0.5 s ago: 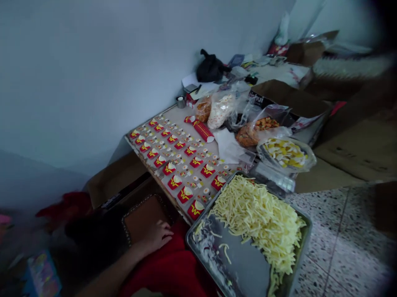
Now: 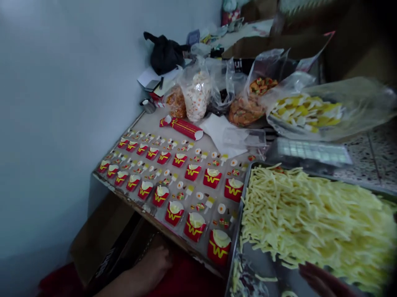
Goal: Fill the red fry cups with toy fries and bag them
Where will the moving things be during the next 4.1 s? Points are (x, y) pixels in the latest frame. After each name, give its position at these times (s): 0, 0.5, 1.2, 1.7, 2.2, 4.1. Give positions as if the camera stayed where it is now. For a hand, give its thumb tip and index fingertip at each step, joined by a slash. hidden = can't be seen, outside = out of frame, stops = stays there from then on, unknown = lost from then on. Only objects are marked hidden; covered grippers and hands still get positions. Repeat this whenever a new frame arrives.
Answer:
stack of clear plastic bags: (223, 137) (223, 137) (223, 137) (223, 137) hidden (169, 187)
left hand: (166, 270)/(167, 278) (174, 274)/(185, 272) (143, 256)/(153, 250) (171, 167)/(172, 156) unknown

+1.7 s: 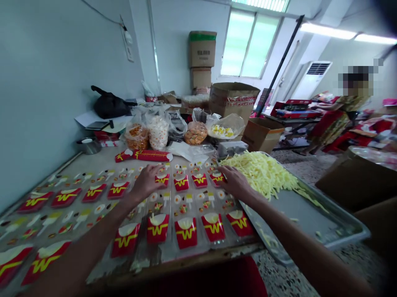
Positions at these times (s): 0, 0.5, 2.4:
stack of clear plastic bags: (187, 152) hidden (166, 209)
right hand: (220, 180)/(216, 169) (202, 157)/(191, 144) (168, 190)/(175, 174)

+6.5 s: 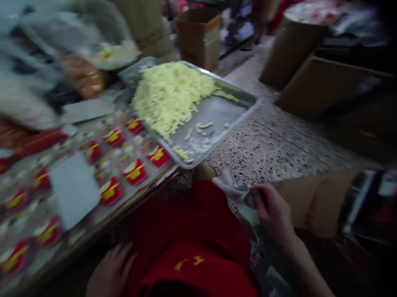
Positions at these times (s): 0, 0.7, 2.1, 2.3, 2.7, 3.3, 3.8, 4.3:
white cloth: (236, 191) outside (129, 268) (133, 271) (126, 272) (132, 261) stops
clear plastic bag: hidden hidden hidden hidden hidden hidden (80, 194) outside
left hand: (139, 248)/(139, 244) outside outside/(83, 293) (80, 289)/(90, 274) unknown

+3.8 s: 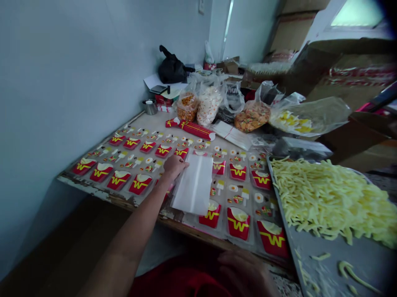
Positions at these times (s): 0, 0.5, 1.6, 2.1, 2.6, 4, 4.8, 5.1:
clear plastic bag: (193, 183) (174, 171) (87, 228) (80, 230) (78, 233) (62, 258) (100, 230) (102, 217)
blister tray with red fry cup: (123, 174) (123, 174) (123, 174) (114, 171) (103, 179) (134, 189) (139, 194) (138, 190)
left hand: (188, 164)/(183, 165) (168, 173)/(165, 179) (88, 205)/(94, 211) (85, 212)/(82, 218) (87, 216)/(84, 218) (100, 198)/(97, 214) (112, 195)/(111, 208) (118, 189)/(120, 193)
right hand: (226, 270)/(220, 262) (178, 159)/(184, 146) (129, 182)/(111, 175) (122, 179)/(99, 167) (107, 189)/(87, 172) (136, 201)/(122, 183) (144, 206)/(126, 190) (135, 205)/(123, 184)

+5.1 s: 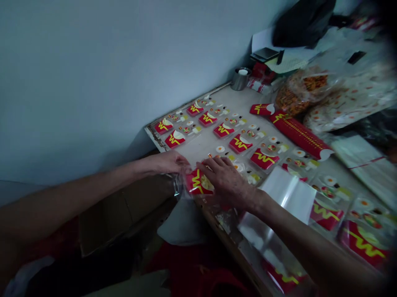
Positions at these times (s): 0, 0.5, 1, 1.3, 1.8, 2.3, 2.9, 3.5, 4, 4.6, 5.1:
clear plastic bag: (171, 188) (223, 168) (230, 168) (228, 168) (194, 170) (191, 150) (183, 158) stops
blister tray with red fry cup: (208, 181) (226, 168) (230, 166) (226, 166) (193, 167) (191, 150) (184, 158) stops
clear plastic bag: hidden hidden hidden hidden hidden hidden (263, 197) (139, 186) (132, 171) (127, 183) (120, 186)
blister tray with red fry cup: (181, 136) (181, 136) (181, 136) (181, 136) (181, 136) (181, 136) (181, 136) (181, 136) (178, 137) (158, 141) (169, 154)
left hand: (194, 173)/(190, 174) (220, 169)/(221, 159) (238, 172)/(238, 172) (225, 165)/(226, 170) (210, 188)/(211, 168) (201, 162)/(200, 146) (269, 164)/(261, 166) (146, 158)/(147, 165) (140, 159)/(135, 164) (144, 167)/(136, 168) (146, 160)/(143, 169)
right hand: (202, 197)/(197, 167) (224, 180)/(238, 158) (232, 188)/(251, 166) (252, 182)/(246, 186) (227, 172)/(228, 177) (262, 125)/(261, 128) (284, 157)/(285, 138) (178, 141)/(167, 129) (182, 147)/(166, 133) (160, 151)/(145, 128) (172, 168)/(156, 148)

